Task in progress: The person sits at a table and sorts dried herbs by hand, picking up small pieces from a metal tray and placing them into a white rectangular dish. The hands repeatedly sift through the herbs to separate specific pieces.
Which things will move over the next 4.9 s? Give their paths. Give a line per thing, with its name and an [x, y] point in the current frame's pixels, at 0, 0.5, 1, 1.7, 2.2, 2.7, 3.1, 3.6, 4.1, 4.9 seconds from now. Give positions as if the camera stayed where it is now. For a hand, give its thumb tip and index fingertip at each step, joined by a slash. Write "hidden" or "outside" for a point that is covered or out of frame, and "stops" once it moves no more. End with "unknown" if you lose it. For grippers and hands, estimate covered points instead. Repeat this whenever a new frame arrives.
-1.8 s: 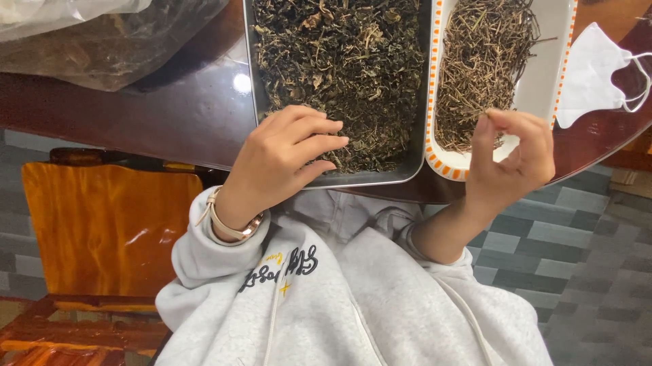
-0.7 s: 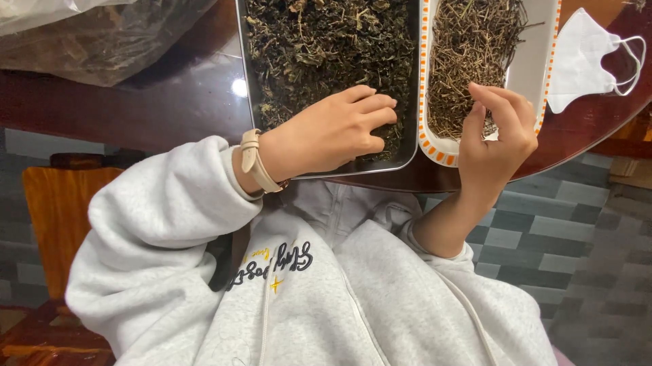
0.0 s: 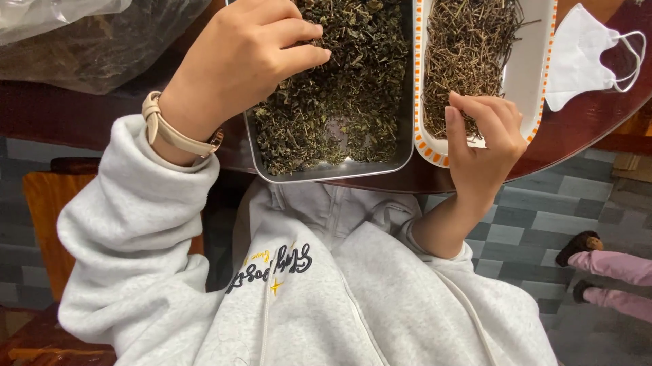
small dried herb stem: hidden hidden hidden hidden [309, 136] [321, 135] [328, 128] [323, 158] [342, 158] hidden
left hand: [309, 39]/[321, 55] [300, 134]/[280, 127] [298, 117]/[294, 139] [305, 115]/[299, 130] [296, 124]/[301, 133] [295, 128]/[299, 131] [297, 134]/[308, 137] [321, 154]/[328, 146] [323, 160]/[318, 150] [310, 76]/[305, 69]
right hand: [452, 101]/[452, 98] [389, 124]/[388, 123] [368, 133]/[368, 130] [324, 135]/[329, 136] [318, 137]/[316, 138] [333, 129]/[334, 138] [338, 128]/[330, 133] [326, 155]/[324, 157] [344, 147]/[345, 157] [421, 109]/[449, 75]

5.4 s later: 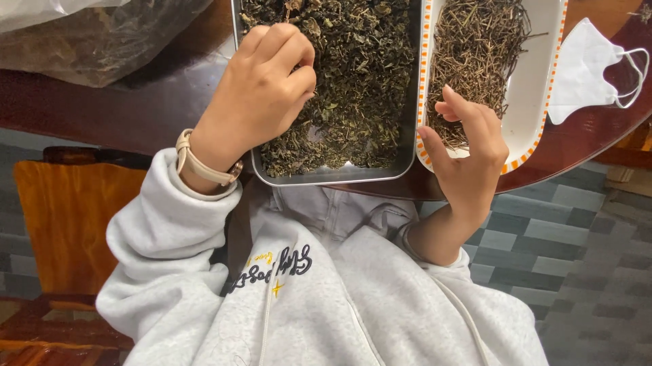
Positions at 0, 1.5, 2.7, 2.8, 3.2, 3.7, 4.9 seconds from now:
small dried herb stem: hidden [378, 139] [345, 152] [345, 155] [350, 161] hidden hidden
left hand: [311, 75]/[298, 83] [354, 113]/[344, 127] [336, 150]/[336, 160] [336, 149]/[337, 160] [339, 149]/[340, 158] [285, 133]/[285, 125] [310, 89]/[310, 88]
right hand: [422, 123]/[446, 92] [382, 135]/[381, 143] [357, 150]/[350, 160] [358, 153]/[350, 160] [360, 152]/[357, 160] [471, 109]/[474, 96] [431, 121]/[436, 110]

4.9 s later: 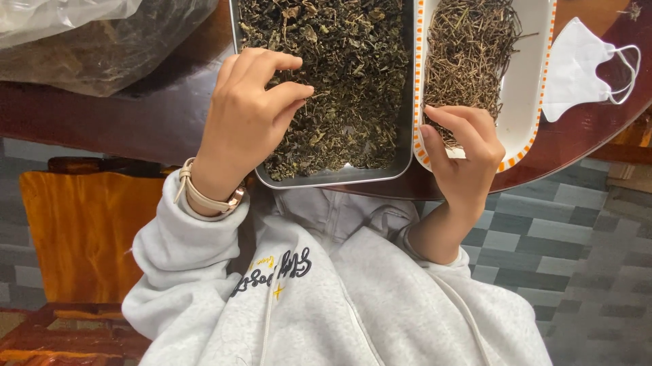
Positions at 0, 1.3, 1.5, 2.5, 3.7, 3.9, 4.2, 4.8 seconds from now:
left hand: [306, 94]/[306, 93] [308, 106]/[293, 112] [311, 129]/[308, 127] [324, 125]/[326, 94] [338, 148]/[338, 152] [337, 150]/[339, 154] [336, 154]/[337, 154] [341, 155]/[339, 154]
right hand: [425, 122]/[429, 111] [419, 126]/[421, 118] [410, 134]/[409, 131] [374, 140]/[372, 142] [352, 154]/[343, 155] [355, 150]/[346, 159] [352, 150]/[347, 159] [351, 154]/[349, 157]

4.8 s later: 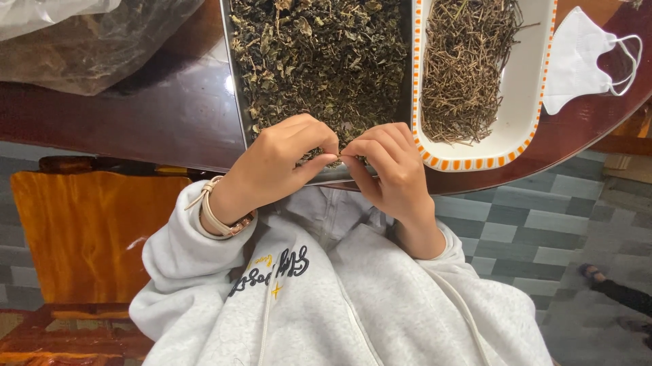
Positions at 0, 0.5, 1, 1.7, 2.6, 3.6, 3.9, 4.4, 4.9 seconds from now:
small dried herb stem: [339, 157] [463, 110] hidden hidden hidden hidden hidden hidden hidden
small dried herb stem: hidden hidden hidden hidden [336, 146] [344, 159] [370, 157] [470, 101] [472, 97]
left hand: [337, 152]/[335, 151] [283, 119]/[284, 114] [283, 103]/[276, 124] [320, 134]/[316, 146] [330, 138]/[334, 147] [343, 158]/[336, 156] [335, 148]/[332, 144] [216, 105]/[214, 105] [227, 105]/[223, 108]
right hand: [347, 151]/[345, 154] [470, 110]/[468, 111] [436, 109]/[446, 98] [348, 149]/[345, 145] [362, 143]/[358, 149] [351, 153]/[349, 161] [366, 154]/[370, 159] [472, 102]/[472, 100] [477, 98]/[476, 99]

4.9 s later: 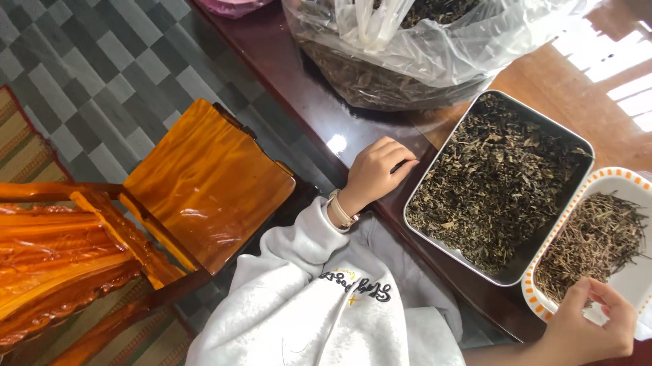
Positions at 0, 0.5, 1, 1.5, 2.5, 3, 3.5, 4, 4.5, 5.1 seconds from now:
left hand: [417, 162]/[412, 161] [417, 162]/[413, 163] [425, 164]/[420, 166] [425, 163]/[423, 165] [426, 161]/[419, 165] [429, 163]/[422, 166] [426, 158]/[421, 167] [429, 163]/[426, 167] [462, 211]/[467, 209] [450, 218]/[458, 215]
right hand: [591, 283]/[591, 284] [585, 277]/[599, 275] [445, 230]/[470, 183] [449, 214]/[447, 197] [464, 216]/[459, 205] [519, 212]/[519, 200] [544, 216]/[544, 206] [485, 220]/[484, 221] [507, 219]/[504, 224] [522, 219]/[521, 221]

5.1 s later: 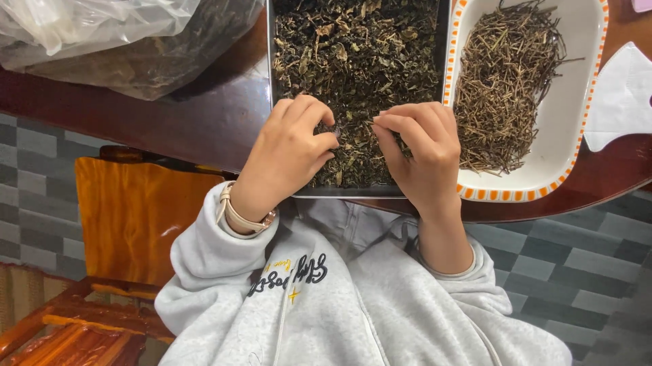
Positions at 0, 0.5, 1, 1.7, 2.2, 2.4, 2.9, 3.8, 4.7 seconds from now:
small dried herb stem: [373, 123] [375, 125] [363, 169] [377, 154] [374, 153] [372, 153] [373, 159] [385, 163] [376, 189]
left hand: [328, 150]/[328, 146] [326, 126]/[319, 132] [334, 146]/[336, 150] [334, 115]/[332, 127] [320, 125]/[318, 133] [319, 123]/[315, 127] [331, 136]/[331, 142] [353, 162]/[350, 165] [377, 183]/[376, 185]
right hand: [377, 118]/[377, 122] [383, 121]/[375, 123] [369, 163]/[366, 168] [382, 150]/[381, 152] [379, 150]/[378, 152] [378, 150]/[376, 151] [377, 157]/[377, 161] [386, 156]/[389, 161] [381, 189]/[380, 184]

